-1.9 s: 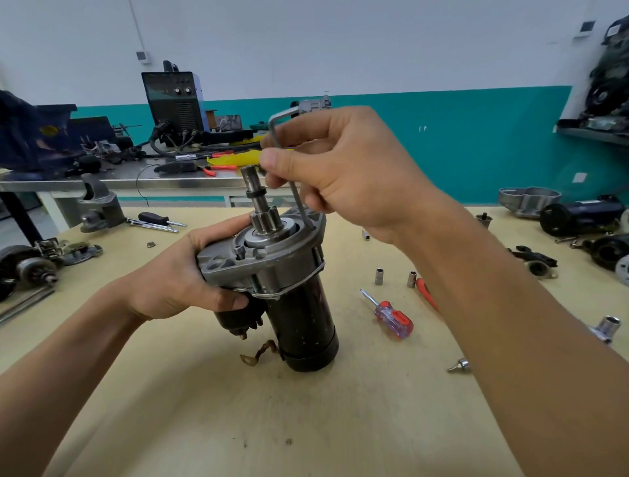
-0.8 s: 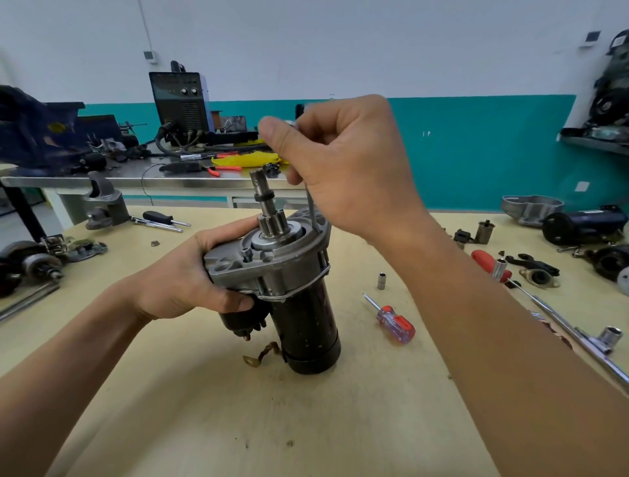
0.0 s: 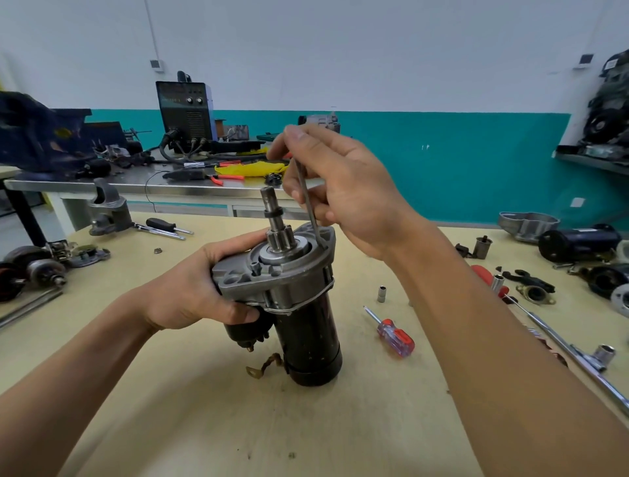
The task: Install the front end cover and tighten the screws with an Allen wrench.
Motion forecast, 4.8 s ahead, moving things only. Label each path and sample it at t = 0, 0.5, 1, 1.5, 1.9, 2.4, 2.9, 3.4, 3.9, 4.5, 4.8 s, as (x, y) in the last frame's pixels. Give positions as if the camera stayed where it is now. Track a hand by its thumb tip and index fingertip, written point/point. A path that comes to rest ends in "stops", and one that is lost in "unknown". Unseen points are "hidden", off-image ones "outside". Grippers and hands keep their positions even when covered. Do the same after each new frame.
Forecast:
black starter motor with silver end cover: (291, 306) (291, 305) (292, 306) (293, 306) (299, 306) (319, 307) (320, 306) (315, 305) stops
silver L-shaped Allen wrench: (306, 195) (312, 203) (299, 194) (292, 160) (325, 155) (363, 196) (387, 205) (380, 204) (360, 200) (363, 200) (365, 211)
left hand: (254, 316)/(281, 244) (253, 316)/(281, 243) (251, 319)/(280, 244) (254, 320)/(282, 245) (261, 318)/(292, 240) (281, 313)/(330, 235) (284, 315)/(333, 232) (282, 316)/(321, 235) stops
right hand: (291, 135)/(277, 163) (302, 139)/(298, 149) (291, 143)/(269, 150) (251, 158)/(273, 158) (296, 137)/(312, 151) (357, 128)/(339, 165) (379, 152)/(366, 160) (382, 148)/(396, 153) (384, 144)/(344, 151) (375, 144)/(352, 158) (354, 155)/(354, 167)

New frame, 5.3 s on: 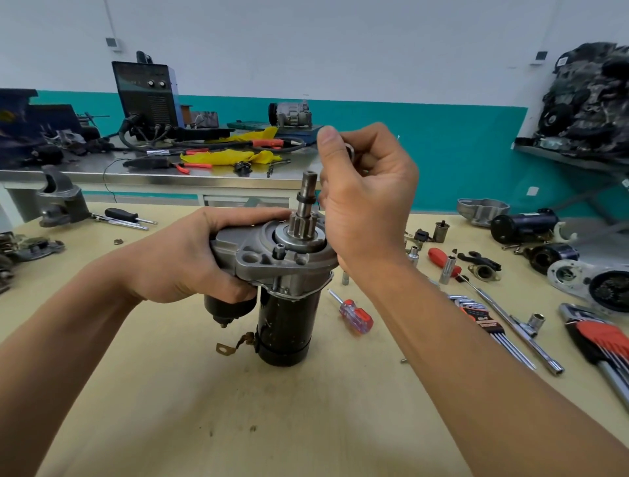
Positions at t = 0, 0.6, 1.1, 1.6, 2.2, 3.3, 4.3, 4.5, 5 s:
silver L-shaped Allen wrench: (351, 153) (344, 180) (334, 186) (360, 149) (339, 172) (333, 175) (355, 194) (340, 178) (341, 172)
left hand: (247, 299)/(293, 218) (243, 299)/(288, 217) (240, 298)/(288, 218) (243, 299)/(293, 219) (243, 297)/(288, 216) (293, 297)/(311, 213) (346, 234)/(351, 221) (339, 236)/(340, 238) (342, 229)/(340, 243)
right hand: (324, 138)/(332, 158) (333, 136)/(314, 147) (335, 134)/(348, 147) (343, 137)/(354, 152) (351, 131)/(321, 159) (366, 106)/(342, 132) (363, 123)/(352, 177) (339, 135)/(327, 166) (329, 170)/(333, 184)

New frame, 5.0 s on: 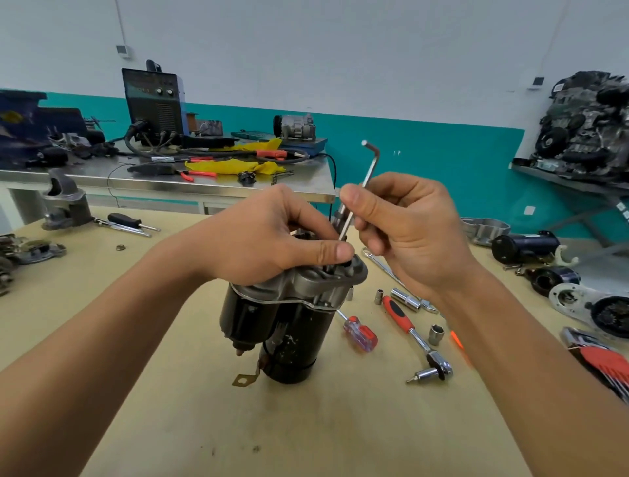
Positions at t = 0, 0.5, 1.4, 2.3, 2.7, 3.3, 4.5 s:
silver L-shaped Allen wrench: (359, 195) (359, 202) (358, 201) (359, 219) (357, 196) (360, 202) (353, 200)
left hand: (357, 249)/(352, 262) (355, 253)/(357, 251) (354, 246)/(347, 264) (360, 252)/(355, 273) (354, 245)/(346, 268) (328, 216)/(341, 248) (355, 237)/(350, 251)
right hand: (347, 192)/(350, 205) (356, 188)/(346, 201) (371, 148)/(376, 171) (362, 127)/(383, 178) (368, 136)/(372, 158) (373, 137)/(392, 154) (340, 153)/(347, 157)

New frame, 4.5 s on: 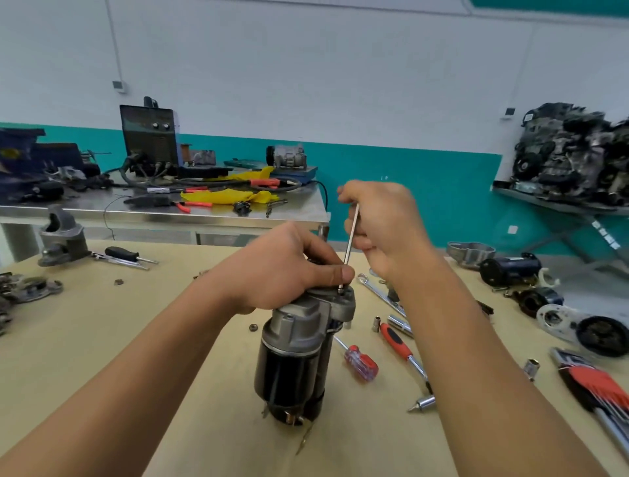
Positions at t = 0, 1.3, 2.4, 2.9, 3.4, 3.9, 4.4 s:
silver L-shaped Allen wrench: (351, 236) (349, 232) (343, 232) (340, 269) (347, 222) (352, 231) (355, 233)
left hand: (355, 272)/(351, 285) (354, 262)/(357, 281) (349, 259)/(357, 278) (355, 262)/(353, 280) (358, 259)/(361, 271) (365, 271)/(364, 285) (369, 274)/(363, 287)
right hand: (337, 194)/(344, 198) (353, 188)/(347, 194) (341, 198)/(341, 194) (319, 190)/(315, 204) (340, 198)/(335, 219) (351, 208)/(338, 229) (355, 217)/(342, 235)

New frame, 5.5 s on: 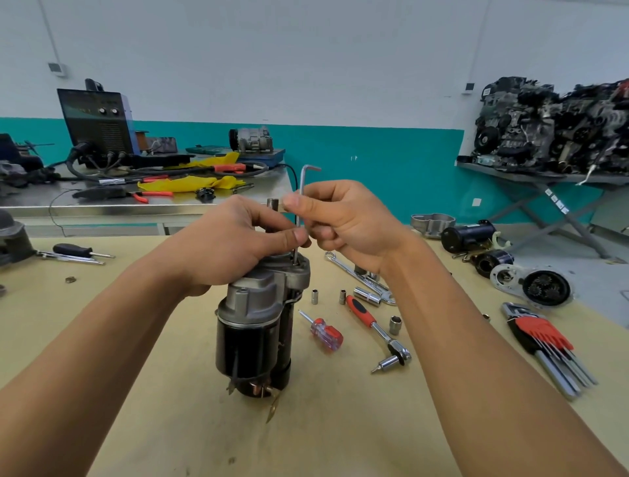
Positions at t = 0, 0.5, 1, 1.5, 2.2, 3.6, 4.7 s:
right hand: (284, 202)/(287, 211) (285, 201)/(287, 211) (283, 207)/(279, 215) (289, 205)/(277, 212) (280, 209)/(310, 217) (276, 205)/(301, 220) (284, 191)/(288, 205)

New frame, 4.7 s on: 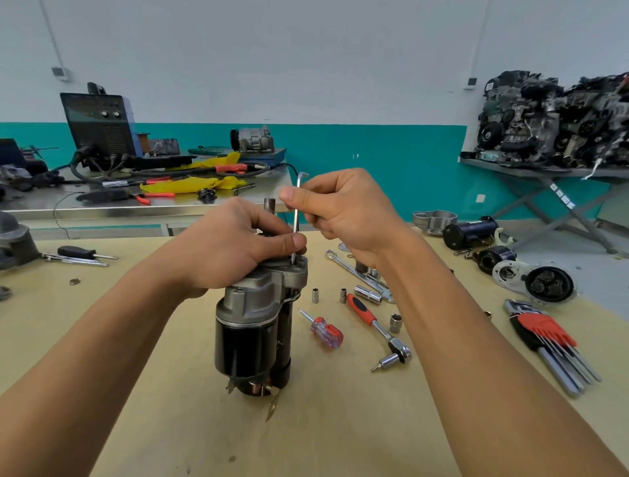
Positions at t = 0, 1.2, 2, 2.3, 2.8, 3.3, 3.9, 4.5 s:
silver L-shaped Allen wrench: (297, 212) (294, 211) (295, 212) (299, 172) (299, 182) (302, 213) stops
right hand: (281, 191)/(285, 204) (291, 158)/(284, 187) (293, 169)/(289, 177) (282, 163)/(286, 175) (274, 161)/(294, 204) (295, 165)/(265, 182) (300, 174)/(287, 187) (293, 170)/(290, 191)

